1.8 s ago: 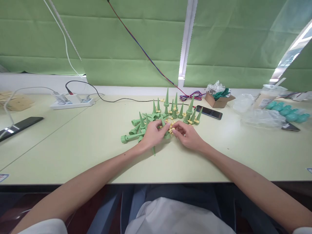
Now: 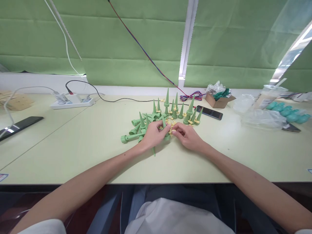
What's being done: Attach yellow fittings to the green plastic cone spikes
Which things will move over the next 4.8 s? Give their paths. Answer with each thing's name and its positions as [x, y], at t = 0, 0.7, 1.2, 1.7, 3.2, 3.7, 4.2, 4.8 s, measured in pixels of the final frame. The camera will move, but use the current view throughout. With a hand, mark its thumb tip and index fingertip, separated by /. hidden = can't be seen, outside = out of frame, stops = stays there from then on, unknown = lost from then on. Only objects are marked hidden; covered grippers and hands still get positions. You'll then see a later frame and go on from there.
right hand: [173, 131]/[174, 134] [173, 131]/[176, 137] [172, 132]/[172, 132] [173, 132]/[173, 134] [173, 132]/[174, 135] [173, 132]/[176, 136] [173, 132]/[177, 137] [173, 131]/[178, 138]

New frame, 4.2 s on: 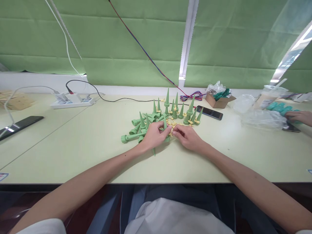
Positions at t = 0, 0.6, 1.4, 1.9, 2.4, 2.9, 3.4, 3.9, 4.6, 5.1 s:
green plastic cone spike: [166, 130] [166, 131] [171, 135] [171, 136] [170, 137] [175, 138] [182, 130] hidden hidden hidden
small yellow fitting: [172, 132] [171, 133] [173, 137] [174, 138] [175, 139] [179, 140] hidden hidden hidden hidden
left hand: [173, 127]/[167, 133] [172, 122]/[165, 133] [174, 123]/[174, 135] [175, 124]/[173, 135] [178, 131]/[168, 136] [178, 138]/[177, 141] [173, 131]/[174, 132] [172, 129]/[174, 130] [175, 136]/[177, 138] [178, 146]/[179, 151]
right hand: [173, 132]/[177, 137] [173, 131]/[179, 138] [176, 126]/[178, 137] [176, 126]/[179, 138] [175, 126]/[177, 133] [175, 129]/[177, 131] [183, 121]/[186, 126] [186, 121]/[187, 125] [185, 124]/[186, 127] [182, 124]/[180, 124]

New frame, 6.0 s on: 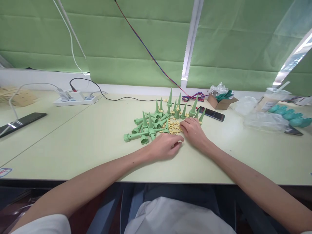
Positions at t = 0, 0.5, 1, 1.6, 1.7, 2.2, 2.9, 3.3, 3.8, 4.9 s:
green plastic cone spike: [167, 127] hidden hidden hidden hidden [169, 126] [174, 125] stops
left hand: [179, 142]/[181, 146] [172, 124]/[173, 127] [174, 123]/[174, 129] [168, 128]/[167, 131] [168, 129]/[167, 131] [172, 130]/[170, 127] [178, 133]/[175, 128] [178, 132]/[176, 126] [178, 131]/[173, 128] [176, 126]/[173, 128]
right hand: [182, 125]/[181, 128] [177, 129]/[174, 131] [175, 131]/[172, 128] [178, 126]/[177, 127] [177, 126]/[177, 128] [177, 126]/[177, 128] [179, 124]/[178, 127] stops

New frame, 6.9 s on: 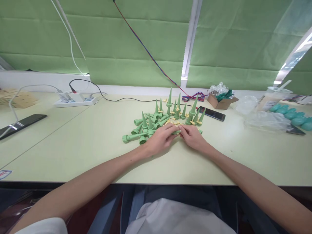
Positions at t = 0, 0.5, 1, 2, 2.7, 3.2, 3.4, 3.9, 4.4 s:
green plastic cone spike: [175, 132] [176, 130] [179, 131] [178, 127] [178, 128] [177, 128] [176, 128] [176, 127] [178, 126]
left hand: [177, 135]/[179, 136] [173, 133]/[181, 130] [176, 123]/[170, 135] [178, 133]/[174, 131] [175, 121]/[174, 135] [180, 127]/[175, 134] [180, 129]/[174, 133] [179, 131]/[175, 131] [176, 129]/[176, 126]
right hand: [178, 126]/[184, 136] [180, 123]/[184, 134] [183, 121]/[186, 131] [182, 122]/[186, 134] [183, 121]/[186, 131] [182, 123]/[185, 132] [181, 123]/[186, 133] [180, 124]/[186, 134] [182, 121]/[186, 132]

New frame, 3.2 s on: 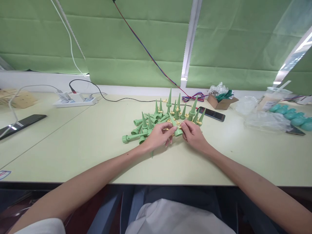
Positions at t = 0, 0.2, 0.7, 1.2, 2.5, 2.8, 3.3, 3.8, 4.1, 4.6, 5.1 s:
left hand: [180, 127]/[175, 134] [180, 129]/[174, 133] [179, 131]/[175, 131] [176, 129]/[175, 126] [180, 133]/[173, 131] [179, 133]/[175, 132] [176, 129]/[173, 132] [178, 124]/[175, 135] [180, 128]/[175, 134] [180, 132]/[174, 132] [177, 133]/[179, 131]

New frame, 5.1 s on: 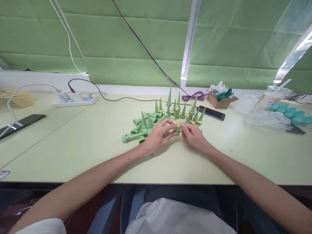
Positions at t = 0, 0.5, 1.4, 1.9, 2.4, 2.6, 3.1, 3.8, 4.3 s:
left hand: [177, 132]/[178, 130] [176, 127]/[173, 124] [180, 130]/[174, 134] [181, 134]/[171, 134] [177, 128]/[173, 133] [176, 121]/[176, 135] [179, 123]/[175, 137] [179, 131]/[172, 135] [177, 132]/[172, 136]

